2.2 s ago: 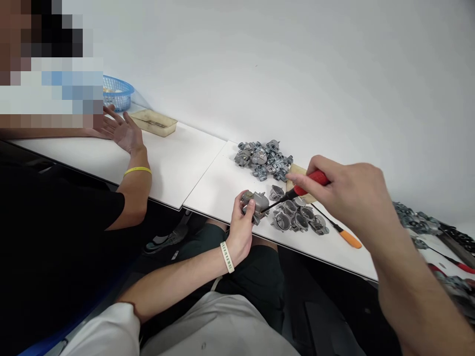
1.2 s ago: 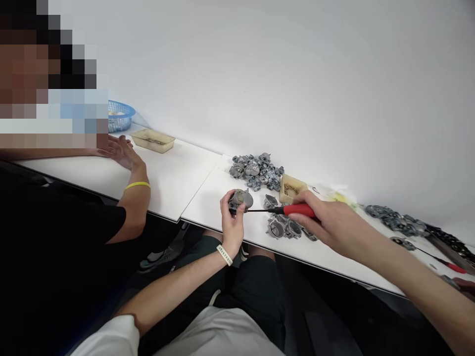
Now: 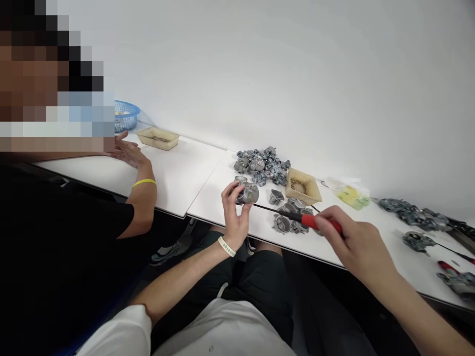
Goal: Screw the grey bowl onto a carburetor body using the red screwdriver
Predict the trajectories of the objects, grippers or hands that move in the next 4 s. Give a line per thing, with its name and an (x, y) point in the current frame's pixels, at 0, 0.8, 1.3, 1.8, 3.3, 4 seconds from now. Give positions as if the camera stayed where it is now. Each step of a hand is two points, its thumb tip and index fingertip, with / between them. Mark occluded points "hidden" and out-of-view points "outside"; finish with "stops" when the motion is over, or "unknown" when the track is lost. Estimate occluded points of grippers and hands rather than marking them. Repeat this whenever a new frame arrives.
red-handled screwdriver: (304, 219) (311, 227) (314, 236) (305, 250) (339, 257) (339, 264)
carburetor body with grey bowl: (246, 192) (254, 197) (259, 203) (260, 204) (280, 213) (274, 219)
left hand: (249, 202)/(243, 187) (256, 208)/(256, 194) (260, 212)/(265, 202) (257, 212)/(271, 210) (273, 223)/(274, 204) (269, 229)/(284, 227)
right hand: (316, 219)/(317, 224) (324, 228)/(323, 236) (329, 233)/(322, 240) (308, 249)/(303, 261) (344, 265)/(334, 249) (347, 274)/(332, 256)

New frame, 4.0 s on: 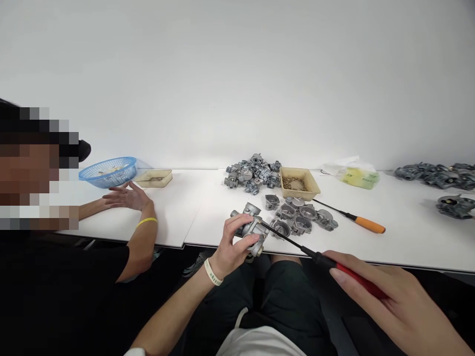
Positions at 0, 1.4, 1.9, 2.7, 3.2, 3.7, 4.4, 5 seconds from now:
red-handled screwdriver: (325, 262) (305, 249) (305, 242) (362, 211) (343, 201) (334, 202) (331, 208) (329, 207)
carburetor body with grey bowl: (250, 229) (252, 218) (251, 211) (240, 152) (247, 159) (246, 161) (242, 165) hidden
left hand: (250, 240)/(257, 236) (254, 230)/(260, 231) (252, 220)/(261, 220) (241, 150)/(239, 145) (248, 158)/(248, 153) (248, 161)/(248, 157) (247, 172)/(247, 161) (239, 230)/(249, 225)
right hand: (334, 273)/(319, 255) (308, 247)/(309, 265) (311, 249)/(310, 259) (361, 215)/(359, 219) (342, 203)/(346, 205) (336, 205)/(338, 201) (331, 209)/(335, 209) (333, 207)/(336, 210)

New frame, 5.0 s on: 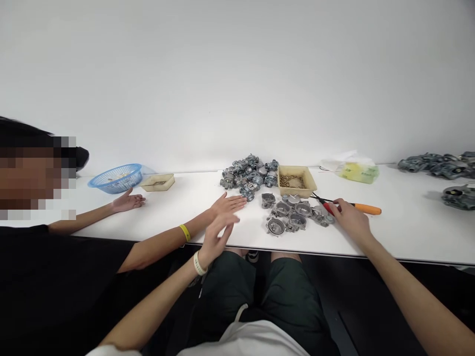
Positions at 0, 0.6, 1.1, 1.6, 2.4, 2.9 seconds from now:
grey metal carburetor body: (249, 191) (249, 191) (245, 191) (243, 191) (229, 156) (230, 166)
left hand: (231, 227)/(240, 222) (228, 281)/(231, 269) (228, 287)/(234, 274) (229, 289)/(235, 275) (224, 290)/(232, 275) (224, 288)/(232, 273)
right hand: (328, 203)/(333, 206) (300, 196)/(300, 195) (245, 195)/(244, 186) (247, 193)/(242, 188) (231, 155)/(231, 151) (231, 165)/(232, 160)

